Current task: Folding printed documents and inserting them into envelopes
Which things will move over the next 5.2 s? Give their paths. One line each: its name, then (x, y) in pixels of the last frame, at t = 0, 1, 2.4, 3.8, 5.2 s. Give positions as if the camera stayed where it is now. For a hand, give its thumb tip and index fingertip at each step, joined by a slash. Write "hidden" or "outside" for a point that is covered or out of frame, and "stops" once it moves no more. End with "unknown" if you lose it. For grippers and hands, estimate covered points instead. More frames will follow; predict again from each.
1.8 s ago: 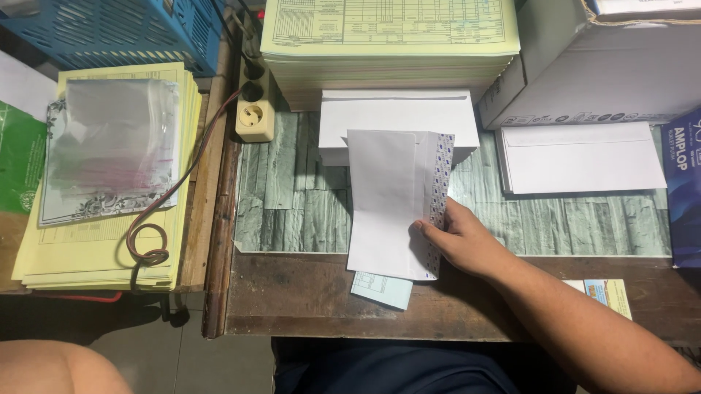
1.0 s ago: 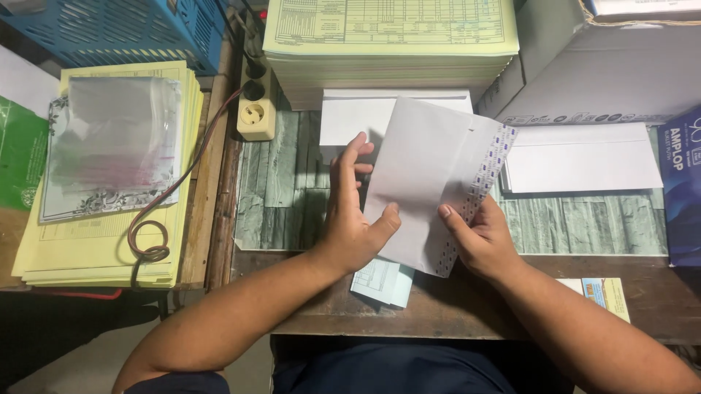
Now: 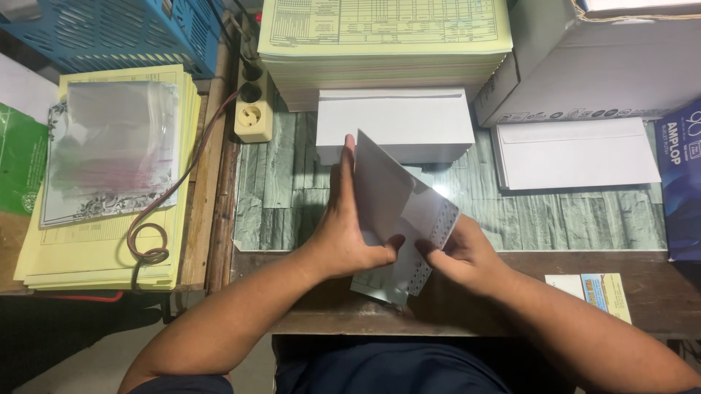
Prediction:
white envelope: (401, 208) (356, 219) (362, 197) (370, 190) (380, 188)
folded light blue form: (381, 281) (397, 251) (441, 198) (516, 171) (431, 216)
left hand: (401, 248)/(346, 137) (361, 217)/(363, 148) (364, 205)/(334, 117) (379, 199)/(309, 118) (401, 223)/(339, 143)
right hand: (420, 246)/(412, 234) (414, 257)/(416, 215) (446, 252)/(447, 207) (502, 211)/(510, 170) (429, 218)/(418, 219)

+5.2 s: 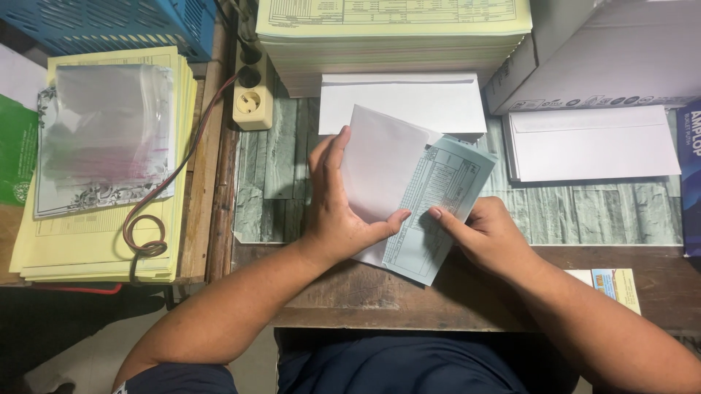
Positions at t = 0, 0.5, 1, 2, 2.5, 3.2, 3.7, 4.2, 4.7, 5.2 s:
white envelope: (386, 181) (388, 193) (408, 198) (394, 185) (419, 232) (408, 101) (396, 104) stops
left hand: (406, 217)/(342, 133) (382, 188)/(334, 126) (382, 190)/(372, 135) (393, 188)/(384, 176) (333, 204)/(371, 121) (344, 151)/(320, 90) (343, 138)/(333, 111) (344, 136)/(324, 99) (351, 150)/(330, 126) (376, 195)/(373, 197)
right hand: (436, 212)/(423, 212) (457, 201)/(441, 177) (440, 209)/(428, 195) (444, 209)/(450, 212) (465, 231)/(449, 231) (488, 150)/(509, 103) (460, 138)/(464, 119) (471, 137)/(472, 126) (493, 129)/(483, 117) (487, 44)/(475, 43)

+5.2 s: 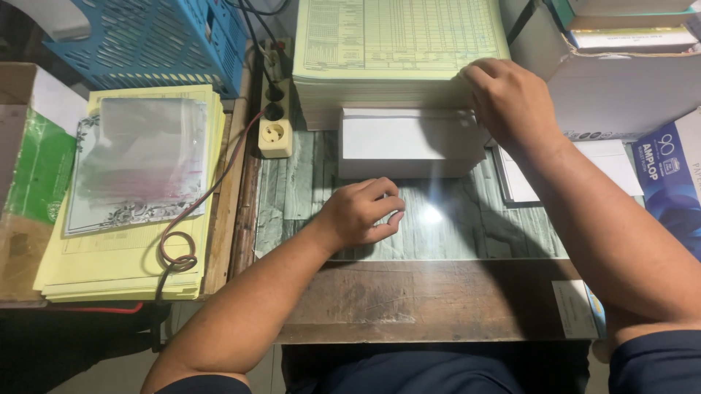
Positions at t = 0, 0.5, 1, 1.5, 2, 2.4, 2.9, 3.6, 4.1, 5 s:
yellow printed form: (400, 33) (403, 32) (404, 27) (404, 27) (402, 29) (402, 27) (400, 28) (447, 257) (422, 261) (426, 239)
left hand: (397, 210)/(396, 211) (399, 212)/(397, 213) (400, 211)/(397, 212) (399, 212)/(397, 213) (400, 213)/(398, 213) (400, 212)/(397, 213) (400, 211)/(399, 211) (362, 301)/(388, 267) (356, 220)/(361, 198) (401, 268)/(408, 217)
right hand: (485, 87)/(475, 86) (497, 82)/(484, 87) (486, 78)/(472, 71) (501, 81)/(477, 62) (497, 79)/(484, 82) (472, 78)/(474, 74) (497, 77)/(482, 73) (574, 303)/(574, 311) (481, 221)/(498, 156) (514, 224)/(515, 164)

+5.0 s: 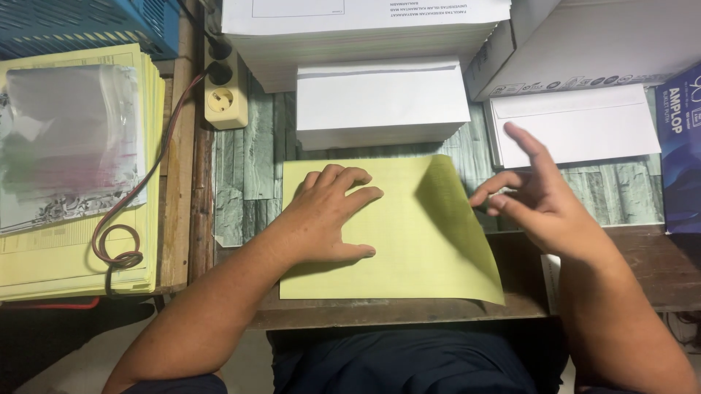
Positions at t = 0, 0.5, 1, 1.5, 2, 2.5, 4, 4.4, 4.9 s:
yellow printed form: (389, 228) (378, 227) (373, 226) stops
left hand: (370, 253)/(379, 194) (381, 254)/(380, 193) (403, 249)/(398, 180) (398, 251)/(395, 181) (403, 254)/(398, 181) (409, 267)/(411, 209) (403, 261)/(397, 183) stops
right hand: (496, 203)/(501, 130) (415, 237)/(409, 198) (403, 235)/(400, 197) (423, 246)/(418, 183) (419, 250)/(419, 185) (419, 255)/(419, 185) (435, 236)/(428, 184) (478, 348)/(440, 298) (436, 214)/(431, 165)

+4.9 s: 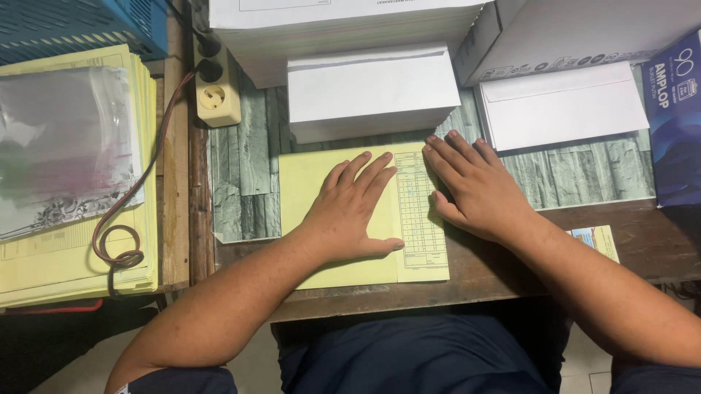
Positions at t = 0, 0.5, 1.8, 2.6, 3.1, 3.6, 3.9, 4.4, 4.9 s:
yellow printed form: (368, 214) (368, 215) (393, 218) (387, 221) (378, 215) (374, 210) stops
left hand: (401, 248)/(391, 172) (401, 249)/(394, 166) (380, 243)/(398, 196) (378, 232)/(357, 211) (363, 210)/(358, 190) (387, 228)/(380, 172) (385, 232)/(384, 177) (382, 225)/(378, 163) (383, 226)/(379, 166)
right hand: (431, 200)/(424, 152) (438, 226)/(464, 162) (454, 195)/(446, 190) (417, 237)/(403, 186) (408, 235)/(405, 180) (408, 228)/(411, 171) (406, 238)/(398, 170) stops

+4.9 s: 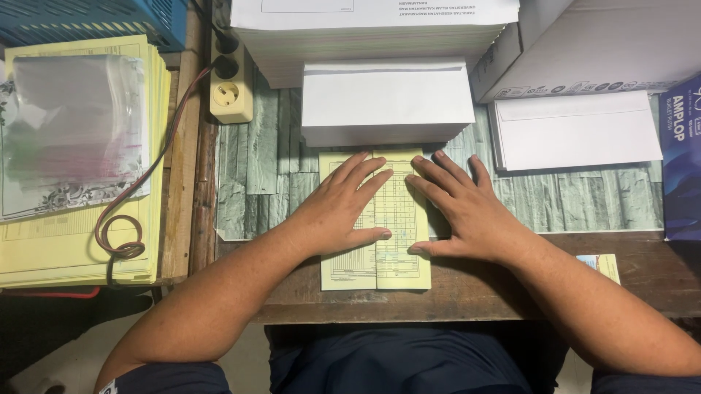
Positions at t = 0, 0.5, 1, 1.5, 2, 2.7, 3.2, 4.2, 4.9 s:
yellow printed form: (375, 220) (374, 221) (375, 220) (376, 225) (375, 228) (387, 230) (383, 223) (388, 224) (393, 223)
left hand: (387, 236)/(387, 176) (388, 239)/(391, 174) (387, 239)/(389, 174) (384, 297)/(390, 178) (386, 292)/(397, 166) (319, 173)/(335, 167) (351, 199)/(335, 160) (385, 228)/(385, 210) (389, 242)/(401, 204)
right hand: (410, 250)/(408, 178) (410, 236)/(414, 165) (456, 294)/(418, 244) (436, 251)/(426, 198) (406, 223)/(441, 141) (435, 236)/(449, 238) (433, 245)/(415, 225) (419, 247)/(409, 196) (419, 250)/(414, 167)

